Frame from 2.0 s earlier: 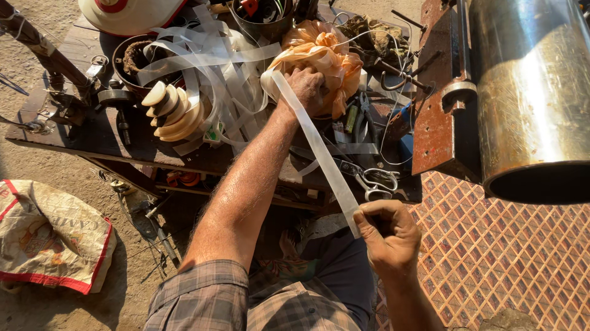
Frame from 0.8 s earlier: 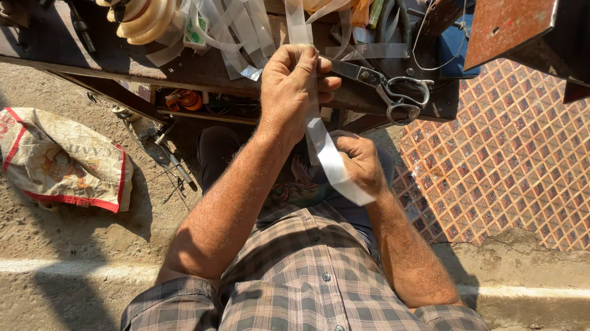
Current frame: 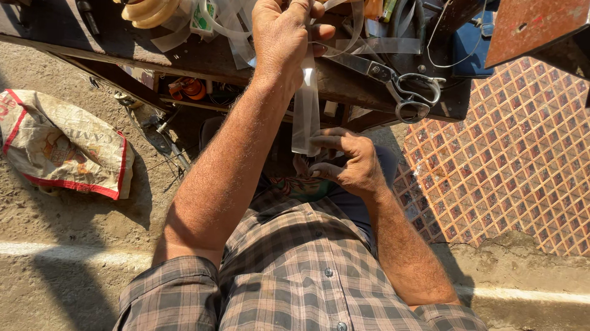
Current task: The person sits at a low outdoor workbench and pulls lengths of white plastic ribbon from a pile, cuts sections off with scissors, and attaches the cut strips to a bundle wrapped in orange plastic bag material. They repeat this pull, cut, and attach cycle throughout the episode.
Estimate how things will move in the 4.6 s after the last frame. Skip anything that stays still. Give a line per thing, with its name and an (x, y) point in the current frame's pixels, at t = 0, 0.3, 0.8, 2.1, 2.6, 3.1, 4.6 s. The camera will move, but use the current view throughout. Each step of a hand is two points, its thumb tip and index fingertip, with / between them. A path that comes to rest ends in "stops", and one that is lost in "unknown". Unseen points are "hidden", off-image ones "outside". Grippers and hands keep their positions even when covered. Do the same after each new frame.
large metal scissors: (383, 75) (383, 75) (383, 75) (383, 75) (383, 76) (376, 133) (379, 133)
long white plastic ribbon: (307, 92) (306, 96) (309, 94) (322, 82) (326, 64) (330, 31) (341, 35)
short white plastic ribbon strip: hidden hidden hidden (300, 82) (303, 82) (321, 56) (326, 58)
left hand: outside/(313, 4) outside/(309, 1) outside (336, 105)/(339, 120) (343, 85)/(344, 93) (358, 54)/(361, 62) (368, 63)/(375, 68)
right hand: (309, 174)/(312, 144) (302, 169)/(307, 143) (319, 154)/(320, 152) (355, 145)/(359, 140) (415, 104)/(415, 86) (366, 152)/(375, 160) (359, 158)/(369, 168)

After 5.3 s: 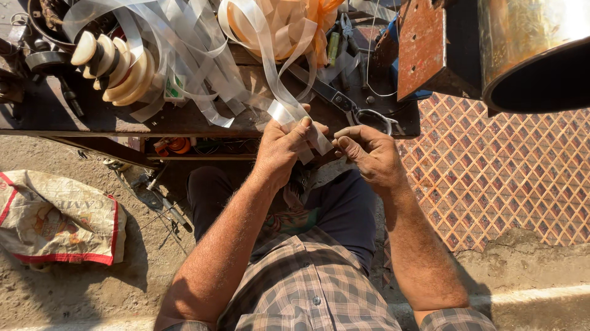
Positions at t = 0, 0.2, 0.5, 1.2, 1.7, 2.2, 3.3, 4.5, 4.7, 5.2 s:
large metal scissors: (344, 103) (344, 103) (344, 103) (344, 103) (344, 103) (344, 103) (344, 103) (344, 103) (345, 102) (367, 150)
long white plastic ribbon: (288, 99) (295, 101) (304, 103) (300, 107) (305, 109) (307, 110) (293, 130) (271, 134) (260, 138) (244, 140)
short white plastic ribbon strip: (276, 110) (279, 113) (260, 119) (280, 121) (284, 124) (284, 121) hidden hidden hidden hidden
left hand: (306, 118)/(308, 107) (303, 118)/(311, 110) (272, 113)/(305, 125) (317, 123)/(333, 132) (325, 126)/(342, 129) (309, 156)/(323, 149) (271, 73)/(286, 85) (268, 91)/(278, 105) (264, 104)/(271, 121) (254, 120)/(261, 138)
right hand: (342, 141)/(339, 135) (329, 148)/(326, 150) (337, 146)/(331, 149) (331, 152)/(322, 161) (322, 160)/(320, 159) (331, 163)/(327, 164) (319, 188)/(318, 190) (341, 184)/(345, 178) (374, 144)/(376, 129) (364, 177)/(375, 181)

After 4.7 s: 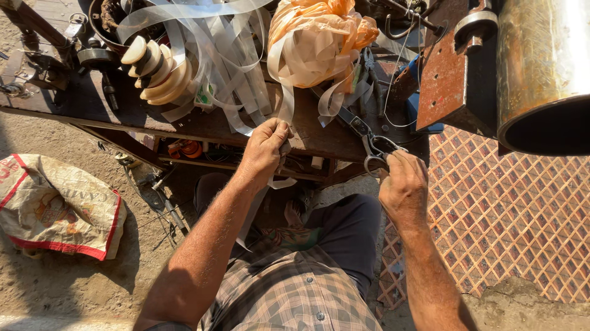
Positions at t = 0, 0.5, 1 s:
large metal scissors: (361, 129) (377, 176) (332, 187)
long white plastic ribbon: (277, 152) (262, 152) (265, 156)
left hand: (285, 121)/(289, 137) (274, 134)/(278, 152) (277, 140)/(279, 158)
right hand: (385, 171)/(388, 157) (370, 202)/(381, 207) (346, 222)/(358, 218)

